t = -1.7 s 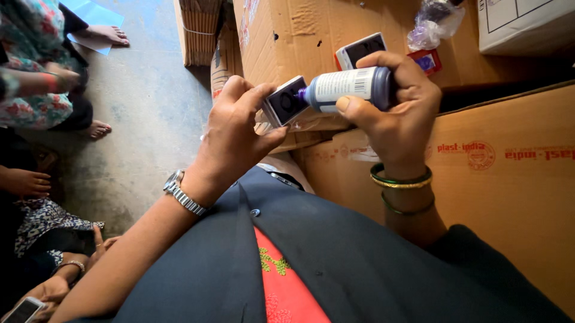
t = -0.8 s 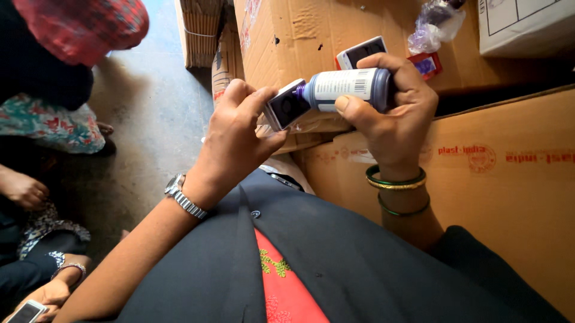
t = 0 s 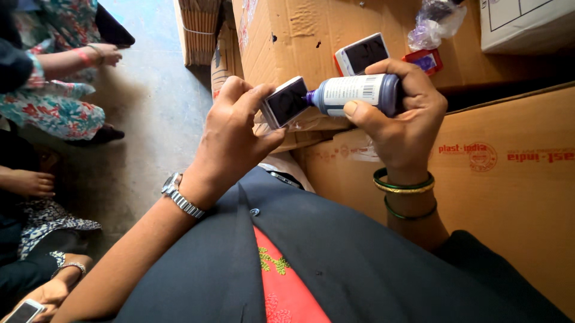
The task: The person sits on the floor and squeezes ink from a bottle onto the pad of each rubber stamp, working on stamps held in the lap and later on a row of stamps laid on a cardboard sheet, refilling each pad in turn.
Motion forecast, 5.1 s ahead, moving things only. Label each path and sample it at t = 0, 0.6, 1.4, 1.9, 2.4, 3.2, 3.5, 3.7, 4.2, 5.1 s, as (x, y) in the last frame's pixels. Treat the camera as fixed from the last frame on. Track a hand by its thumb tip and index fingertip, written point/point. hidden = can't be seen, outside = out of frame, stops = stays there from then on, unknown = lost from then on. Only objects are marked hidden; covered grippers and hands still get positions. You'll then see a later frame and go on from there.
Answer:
purple ink bottle: (356, 95) (349, 99) (355, 94) (444, 79) (447, 104) (411, 109) (364, 111) (379, 92) (414, 77) (404, 64)
white rubber stamp with dark pad: (287, 101) (286, 99) (291, 104) (318, 39) stops
purple bottle cap: hidden hidden hidden hidden hidden (293, 91) (269, 106) (251, 114) hidden hidden
left hand: (278, 129)/(271, 86) (280, 127)/(272, 85) (280, 129)/(273, 90) (288, 76)/(270, 5) (341, 96)/(327, 45) (305, 104)/(307, 76) (280, 118)/(284, 86) (259, 125)/(265, 96) (336, 103)/(329, 50) (338, 94)/(327, 55)
right hand: (355, 106)/(370, 76) (348, 109)/(364, 77) (360, 98)/(374, 74) (474, 93)/(466, 70) (482, 118)/(462, 115) (443, 120)/(423, 100) (392, 120)/(376, 93) (410, 104)/(399, 77) (411, 84)/(435, 62) (398, 68)/(420, 44)

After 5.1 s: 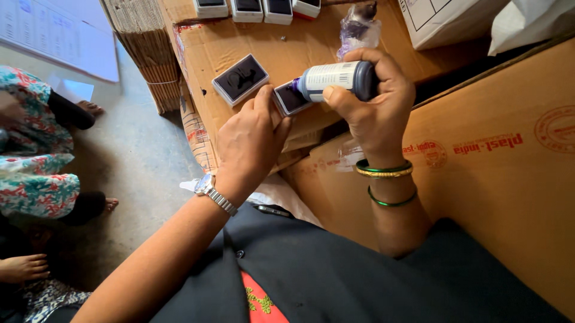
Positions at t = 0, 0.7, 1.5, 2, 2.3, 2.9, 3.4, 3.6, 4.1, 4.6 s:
purple ink bottle: (337, 82) (332, 83) (345, 88) (340, 95) (345, 102) (356, 97) (359, 87) (351, 81) (357, 91) (353, 78)
right hand: (332, 87)/(346, 60) (328, 89)/(341, 64) (342, 92)/(358, 66) (337, 101)/(349, 75) (343, 107)/(355, 84) (355, 102)/(367, 78) (357, 93)/(371, 70) (346, 84)/(362, 61) (352, 95)/(368, 70) (350, 84)/(365, 61)

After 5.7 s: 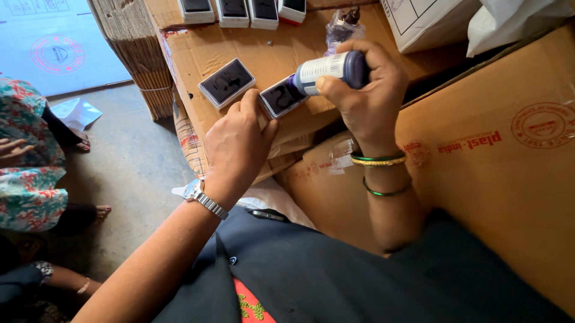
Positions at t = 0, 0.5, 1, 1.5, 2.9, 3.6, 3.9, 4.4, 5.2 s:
purple ink bottle: (330, 73) (340, 73) (329, 71) (343, 74) (343, 91) (328, 113) (241, 163) (138, 247) (127, 215)
purple bottle cap: hidden hidden hidden hidden hidden (219, 164) (181, 193) (104, 260) (88, 264)
left hand: (276, 122)/(256, 94) (276, 122)/(255, 95) (277, 121)/(257, 95) (276, 121)/(256, 95) (277, 119)/(256, 96) (237, 171)/(225, 153) (203, 199)/(173, 186) (116, 269)/(109, 253) (61, 268)/(88, 247)
right hand: (326, 77)/(339, 52) (336, 76)/(345, 54) (326, 77)/(337, 53) (340, 75)/(353, 56) (340, 97)/(351, 73) (354, 110)/(334, 94) (258, 164)/(246, 138) (157, 265)/(142, 216) (134, 219)/(121, 193)

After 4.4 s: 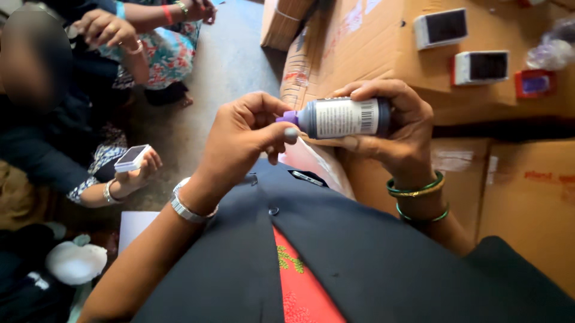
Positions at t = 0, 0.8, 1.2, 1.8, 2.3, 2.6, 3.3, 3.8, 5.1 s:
purple ink bottle: (343, 118) (319, 96) (291, 53) outside (230, 25) (235, 16) (248, 30) (246, 24) (251, 18)
purple bottle cap: (288, 119) (274, 116) (174, 171) (95, 157) (106, 139) (114, 129) (135, 126) (149, 125) (146, 126)
white rubber stamp with dark pad: (132, 158) (132, 158) (132, 158) (137, 127) (163, 94) (173, 80) (182, 76) (190, 78) (193, 79)
left hand: (294, 131)/(293, 116) (266, 107)/(274, 105) (155, 171)/(174, 154) (146, 139)/(96, 118) (168, 117)/(93, 77) (182, 106)/(100, 48) (191, 104)/(109, 38) (201, 109)/(122, 41) (205, 110)/(124, 38)
right hand: (350, 139)/(361, 97) (328, 100)/(323, 77) (307, 52)/(296, 30) outside (251, 33)/outside (251, 37)/outside (260, 48)/outside (260, 42)/outside (262, 39)/outside

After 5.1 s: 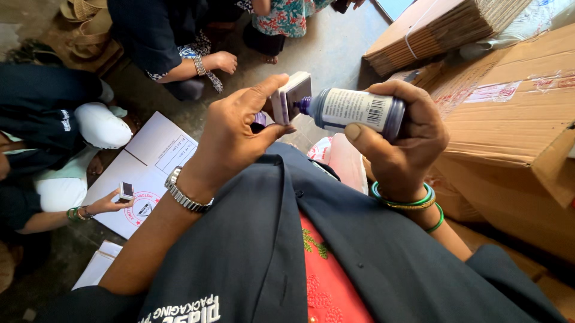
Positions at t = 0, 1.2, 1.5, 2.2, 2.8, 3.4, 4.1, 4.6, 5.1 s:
left hand: (294, 131)/(285, 74) (295, 135)/(288, 82) (295, 134)/(288, 82) (292, 130)/(282, 78) (293, 128)/(282, 77) (295, 132)/(285, 79) (298, 137)/(287, 85) stops
right hand: (355, 125)/(376, 97) (356, 120)/(379, 93) (354, 126)/(375, 98) (351, 131)/(370, 104) (353, 128)/(373, 102) (351, 131)/(371, 104) (351, 133)/(370, 107) (351, 130)/(373, 103) (350, 127)/(370, 102)

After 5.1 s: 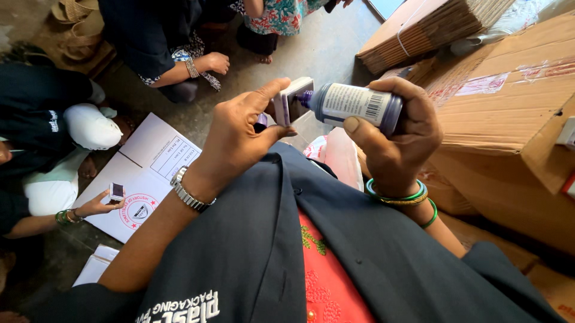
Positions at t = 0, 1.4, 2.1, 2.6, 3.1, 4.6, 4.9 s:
left hand: (295, 133)/(287, 81) (291, 128)/(283, 77) (292, 124)/(278, 69) (291, 129)/(283, 76) (293, 131)/(286, 77) (293, 130)/(283, 78) (290, 127)/(279, 74)

